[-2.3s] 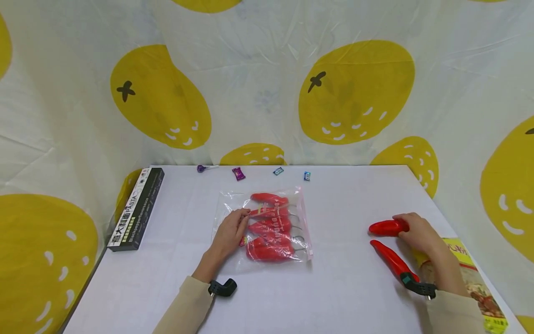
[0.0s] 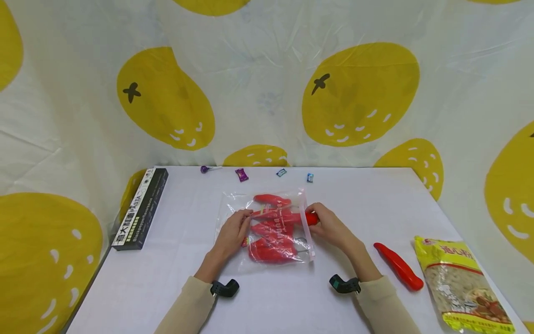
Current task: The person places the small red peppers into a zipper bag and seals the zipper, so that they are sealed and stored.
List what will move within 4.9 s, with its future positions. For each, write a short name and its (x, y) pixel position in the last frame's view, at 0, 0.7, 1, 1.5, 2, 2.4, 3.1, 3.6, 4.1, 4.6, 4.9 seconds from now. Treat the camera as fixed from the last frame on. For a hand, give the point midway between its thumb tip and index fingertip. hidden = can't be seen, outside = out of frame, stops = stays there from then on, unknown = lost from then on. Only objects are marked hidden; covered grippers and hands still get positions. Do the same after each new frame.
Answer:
small red pepper: (299, 218) (285, 218) (281, 218) (275, 216) stops
small red pepper: (400, 266) (400, 266) (400, 266) (400, 266) (400, 266) (400, 266) (400, 266) (395, 263) (379, 246) (356, 234) (340, 228)
right hand: (312, 221) (305, 217) (304, 217) (302, 217) (326, 215) (369, 223) (404, 262) (406, 273) (389, 254) (367, 240) (351, 233)

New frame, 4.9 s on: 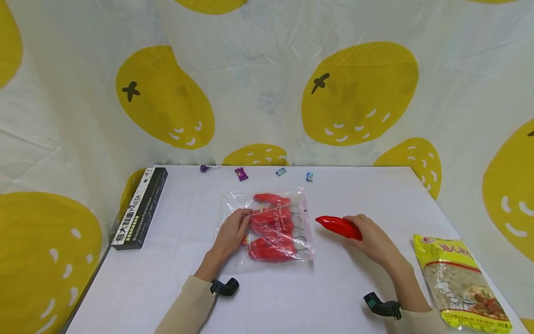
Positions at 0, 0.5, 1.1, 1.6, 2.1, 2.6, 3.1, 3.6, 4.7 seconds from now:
clear zipper bag with red peppers: (269, 228) (269, 228) (268, 228) (268, 228) (268, 228) (269, 230) (268, 230) (264, 232) (276, 216)
small red pepper: (340, 226) (309, 227) (296, 226) (284, 227) (275, 229) (276, 229) hidden hidden hidden
left hand: (256, 216) (256, 215) (256, 216) (256, 216) (257, 216) (257, 215) (274, 220) (316, 263) (291, 230)
right hand: (351, 232) (320, 230) (315, 225) (310, 226) (306, 228) (317, 205) (314, 194) (312, 197) (327, 194)

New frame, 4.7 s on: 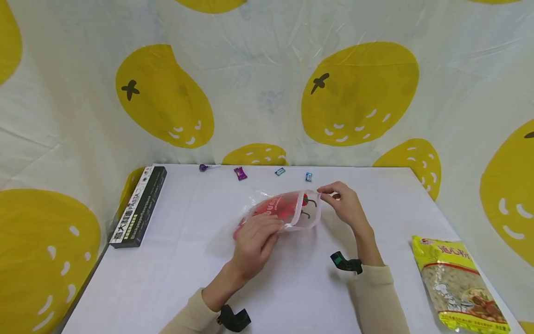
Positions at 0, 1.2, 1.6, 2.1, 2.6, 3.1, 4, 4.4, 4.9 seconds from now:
clear zipper bag with red peppers: (274, 216) (287, 218) (289, 221) (291, 221) (289, 223) (277, 222) (287, 201) (288, 203) (284, 229)
left hand: (289, 231) (240, 186) (244, 190) (246, 191) (241, 191) (231, 188) (238, 170) (240, 207) (241, 265)
right hand: (325, 194) (320, 186) (260, 187) (249, 189) (264, 188) (322, 193) (357, 179) (355, 215) (341, 271)

